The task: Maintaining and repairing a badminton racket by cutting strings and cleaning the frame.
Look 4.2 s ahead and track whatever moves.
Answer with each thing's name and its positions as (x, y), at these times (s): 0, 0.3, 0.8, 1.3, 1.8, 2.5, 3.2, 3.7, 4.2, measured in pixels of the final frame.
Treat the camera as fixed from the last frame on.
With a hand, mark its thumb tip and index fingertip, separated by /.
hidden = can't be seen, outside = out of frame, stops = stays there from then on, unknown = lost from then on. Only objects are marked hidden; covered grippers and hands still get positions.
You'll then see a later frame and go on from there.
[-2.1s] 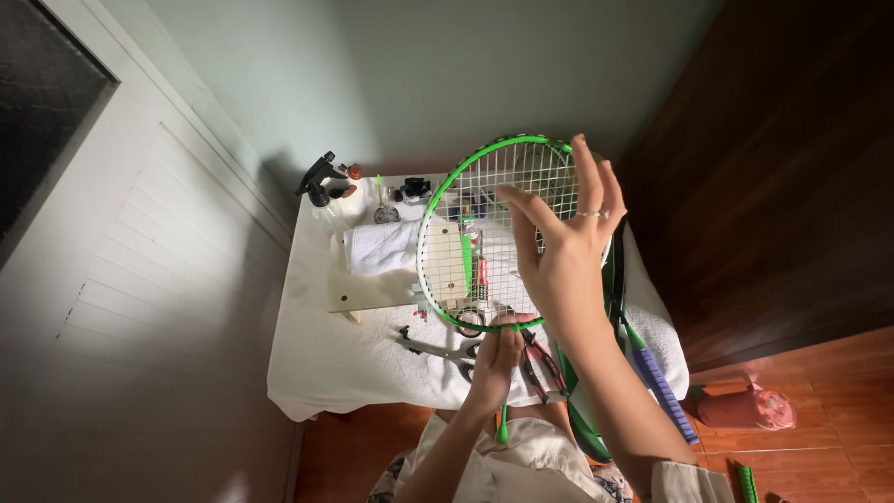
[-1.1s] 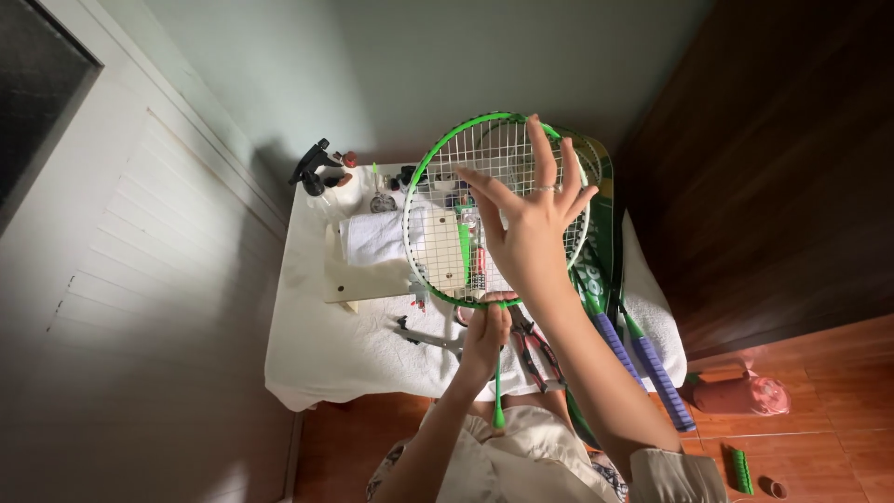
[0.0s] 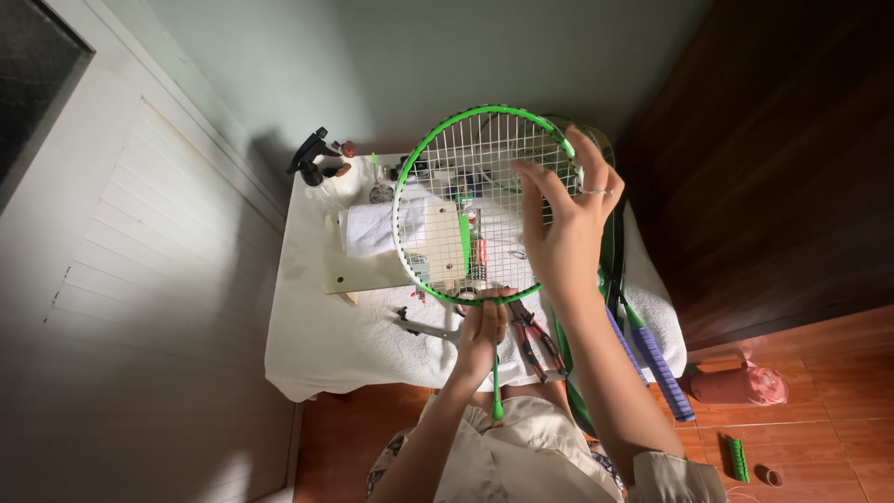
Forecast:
right hand: (531, 185)/(518, 171) (548, 181)/(536, 167) (557, 173)/(546, 159) (482, 210)/(473, 201) (486, 204)/(475, 195) (505, 210)/(488, 192) (520, 206)/(506, 185) (515, 214)/(501, 197) (481, 208)/(467, 195)

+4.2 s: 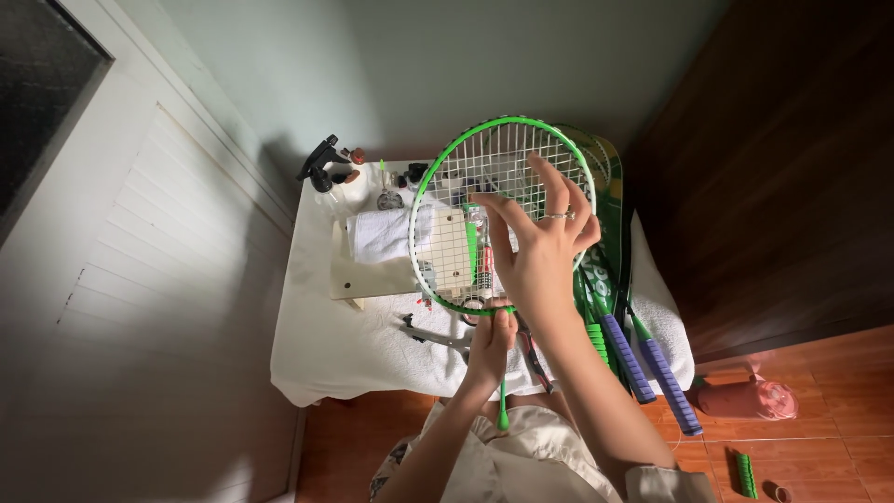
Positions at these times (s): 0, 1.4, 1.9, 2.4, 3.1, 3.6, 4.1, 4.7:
right hand: (491, 216)/(478, 202) (536, 208)/(521, 191) (542, 209)/(529, 192) (558, 199)/(547, 185) (555, 195)/(543, 178) (504, 226)/(492, 210) (516, 222)/(505, 205) (544, 211)/(531, 197)

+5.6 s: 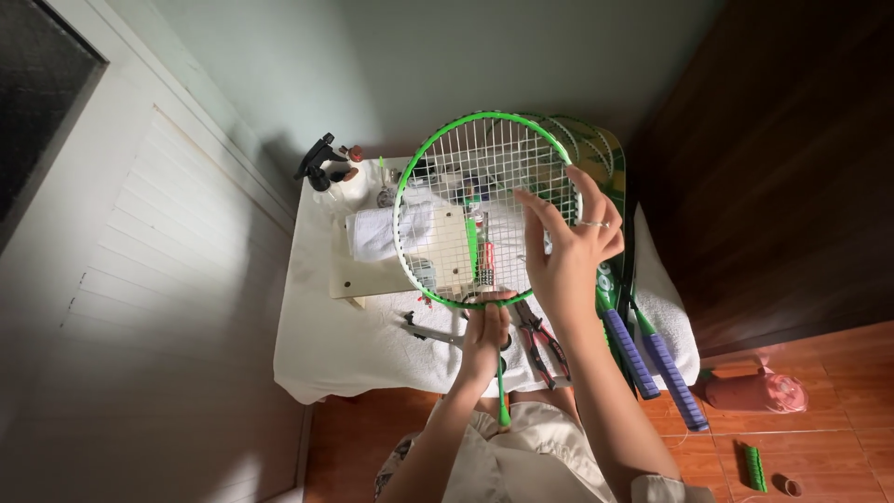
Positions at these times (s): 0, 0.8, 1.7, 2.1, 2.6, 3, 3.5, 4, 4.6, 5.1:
left hand: (492, 304)/(509, 298) (493, 309)/(511, 301) (498, 311)/(501, 323) (496, 312)/(501, 319) (499, 305)/(509, 315) (498, 299)/(511, 294) (496, 299)/(510, 291) (498, 300)/(514, 290) (485, 299)/(504, 294) (486, 301)/(506, 296)
right hand: (532, 220)/(518, 202) (543, 198)/(529, 184) (467, 242)/(451, 229) (472, 241)/(456, 228) (484, 232)/(473, 218) (495, 221)/(483, 210) (498, 219)/(486, 209) (518, 218)/(507, 206) (528, 218)/(512, 204) (540, 218)/(529, 199)

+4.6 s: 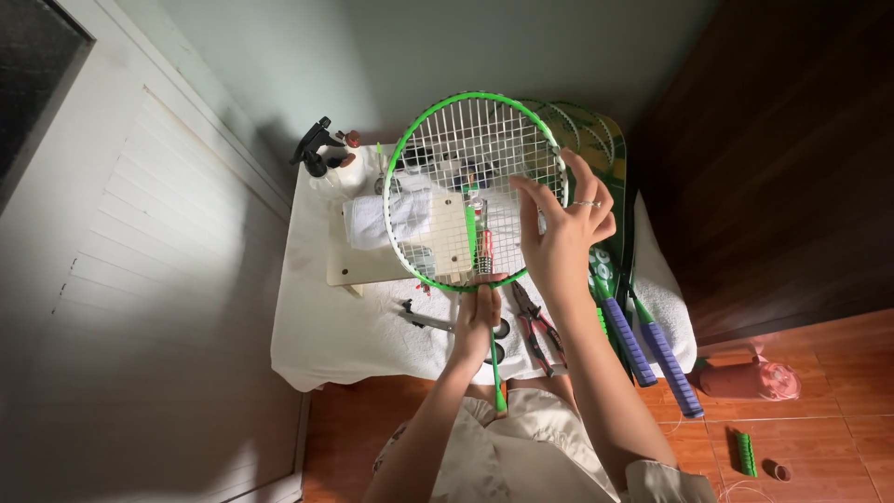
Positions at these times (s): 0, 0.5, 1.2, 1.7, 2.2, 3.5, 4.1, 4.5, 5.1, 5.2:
green and white badminton racket: (476, 198) (476, 201) (482, 197) (482, 197) (484, 197) (479, 199) (481, 200) (481, 198) (502, 197) (498, 198)
left hand: (484, 286)/(503, 280) (485, 288)/(505, 282) (492, 292)/(495, 295) (492, 289)/(497, 295) (492, 286)/(500, 293) (490, 288)/(505, 278) (489, 289)/(505, 289) (491, 288)/(504, 279) (516, 299)/(521, 288) (512, 295)/(518, 286)
right hand: (529, 203)/(512, 188) (541, 202)/(530, 183) (464, 228)/(449, 215) (469, 225)/(456, 210) (480, 216)/(470, 202) (526, 212)/(514, 198) (545, 204)/(535, 190) (533, 222)/(520, 207) (465, 235)/(451, 218) (464, 237)/(451, 222)

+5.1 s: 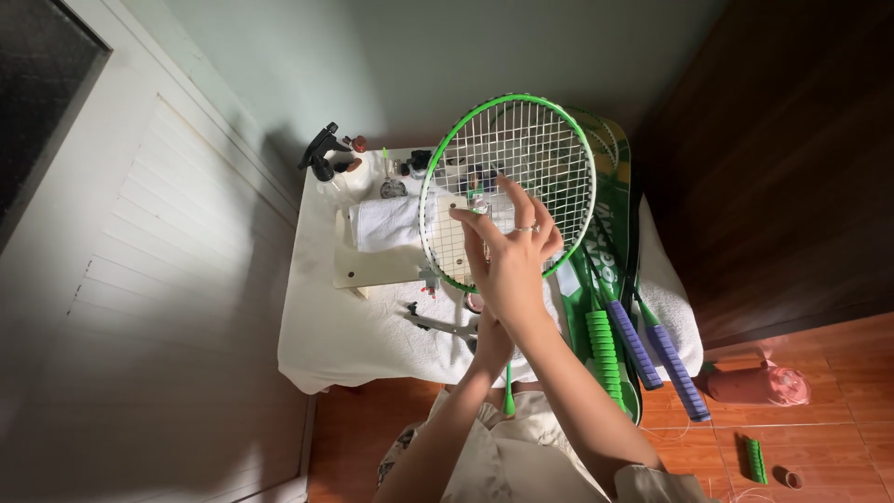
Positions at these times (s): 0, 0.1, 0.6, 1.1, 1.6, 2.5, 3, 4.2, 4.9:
green and white badminton racket: (507, 200) (504, 200) (491, 200) (487, 197) (485, 196) (483, 198) (479, 197) (486, 200) (494, 202)
left hand: (521, 301)/(526, 290) (517, 296)/(523, 288) (498, 292)/(507, 300) (495, 286)/(507, 283) (492, 284)/(509, 280) (493, 285)/(508, 277) (488, 284)/(506, 277) (502, 291)/(510, 284) (498, 294)/(508, 297)
right hand: (471, 237)/(457, 219) (470, 239)/(457, 223) (481, 231)/(466, 219) (496, 225)/(482, 211) (512, 224)/(499, 208) (526, 211)/(515, 199) (538, 212)/(526, 195) (462, 243)/(447, 227) (479, 242)/(469, 228)

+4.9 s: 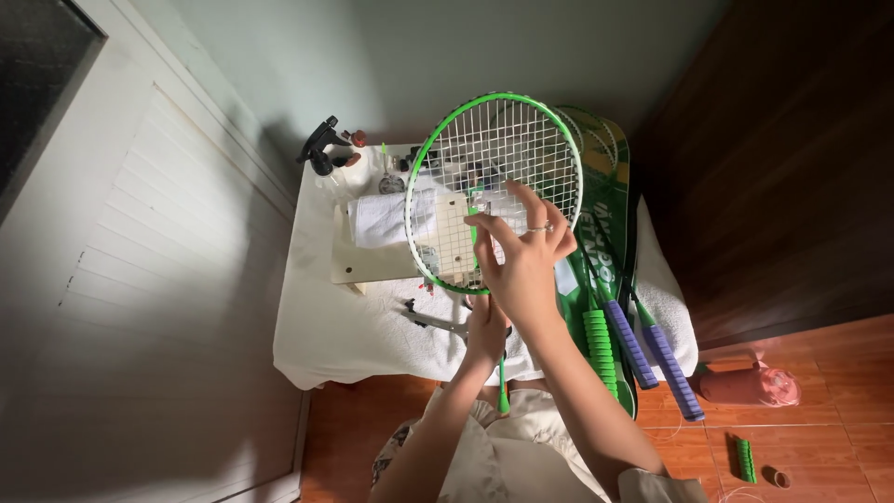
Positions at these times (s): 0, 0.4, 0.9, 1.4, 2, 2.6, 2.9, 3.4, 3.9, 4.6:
green and white badminton racket: (494, 200) (484, 201) (487, 199) (475, 199) (475, 199) (474, 194) (486, 193) stops
left hand: (497, 292)/(507, 295) (493, 288)/(503, 284) (496, 287)/(507, 281) (486, 286)/(502, 276) (486, 284)/(503, 293) (484, 278)/(500, 274) (499, 280)/(507, 280) (494, 281)/(504, 286) (497, 283)/(505, 297) (495, 283)/(503, 301)
right hand: (480, 240)/(471, 225) (490, 236)/(481, 223) (503, 230)/(493, 215) (512, 223)/(501, 211) (537, 219)/(529, 207) (560, 215)/(550, 205) (487, 243)/(474, 228) (482, 242)/(472, 226) (504, 235)/(494, 221) (522, 227)/(512, 215)

